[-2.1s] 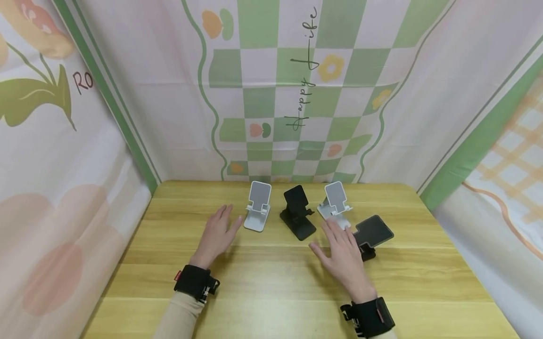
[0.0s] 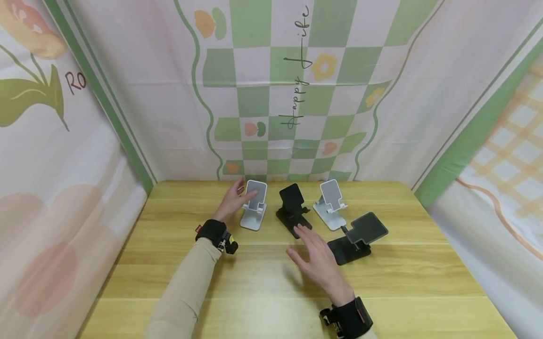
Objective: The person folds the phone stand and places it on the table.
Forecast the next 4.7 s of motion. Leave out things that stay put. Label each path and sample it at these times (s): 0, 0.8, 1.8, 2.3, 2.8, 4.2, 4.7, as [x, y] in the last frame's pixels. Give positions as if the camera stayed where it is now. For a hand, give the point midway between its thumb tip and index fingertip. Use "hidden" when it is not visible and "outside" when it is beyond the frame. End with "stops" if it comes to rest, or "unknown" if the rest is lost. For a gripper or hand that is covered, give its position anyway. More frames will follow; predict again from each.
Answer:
white folding phone stand: [255, 205] [254, 205] [253, 206] [253, 200] [257, 199] [276, 213] [277, 216]
left hand: [257, 184] [265, 185] [264, 189] [263, 184] [267, 181] [288, 194] [289, 196]
right hand: [300, 241] [298, 243] [295, 244] [295, 242] [297, 239] [304, 222] [299, 218]

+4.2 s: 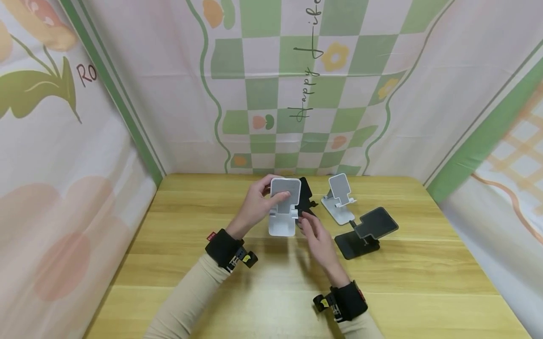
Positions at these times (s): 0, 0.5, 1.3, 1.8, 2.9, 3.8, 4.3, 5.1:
left hand: [296, 188] [298, 191] [299, 192] [299, 193] [294, 200] stops
right hand: [311, 216] [307, 213] [301, 214] [299, 215] [299, 217] [296, 217] stops

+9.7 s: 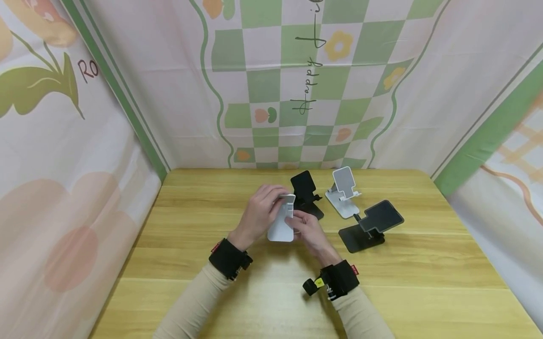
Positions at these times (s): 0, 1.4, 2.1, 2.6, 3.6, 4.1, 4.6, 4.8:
left hand: [296, 197] [296, 210] [295, 215] [296, 218] [297, 225] stops
right hand: [294, 217] [295, 216] [297, 216] [298, 216] [299, 215] [300, 214] [303, 211] [303, 210]

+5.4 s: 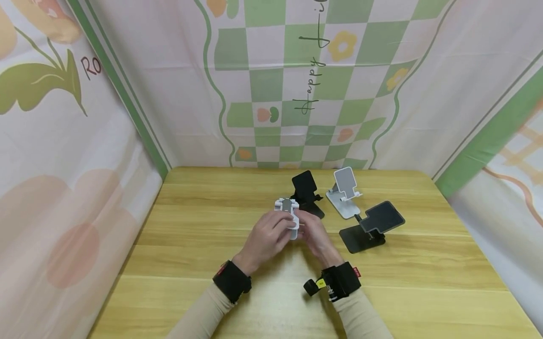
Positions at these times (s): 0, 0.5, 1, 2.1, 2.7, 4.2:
left hand: [301, 229] [301, 224] [285, 209] [287, 213] [287, 213] [287, 217]

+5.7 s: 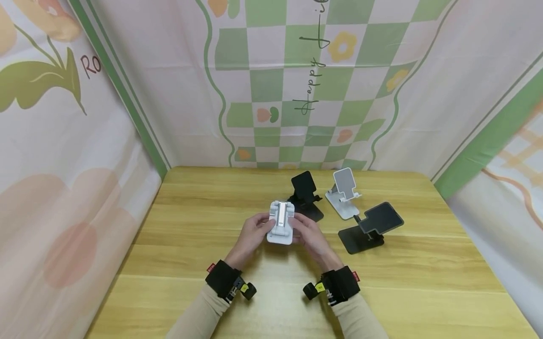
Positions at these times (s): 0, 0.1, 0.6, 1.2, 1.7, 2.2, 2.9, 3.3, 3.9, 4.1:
white folding phone stand: [281, 222] [281, 223] [275, 220] [262, 212] [254, 210] stops
left hand: [282, 218] [282, 218] [276, 215] [264, 209] [255, 207] stops
right hand: [297, 217] [297, 217] [302, 213] [303, 216] [303, 217] [306, 217] stops

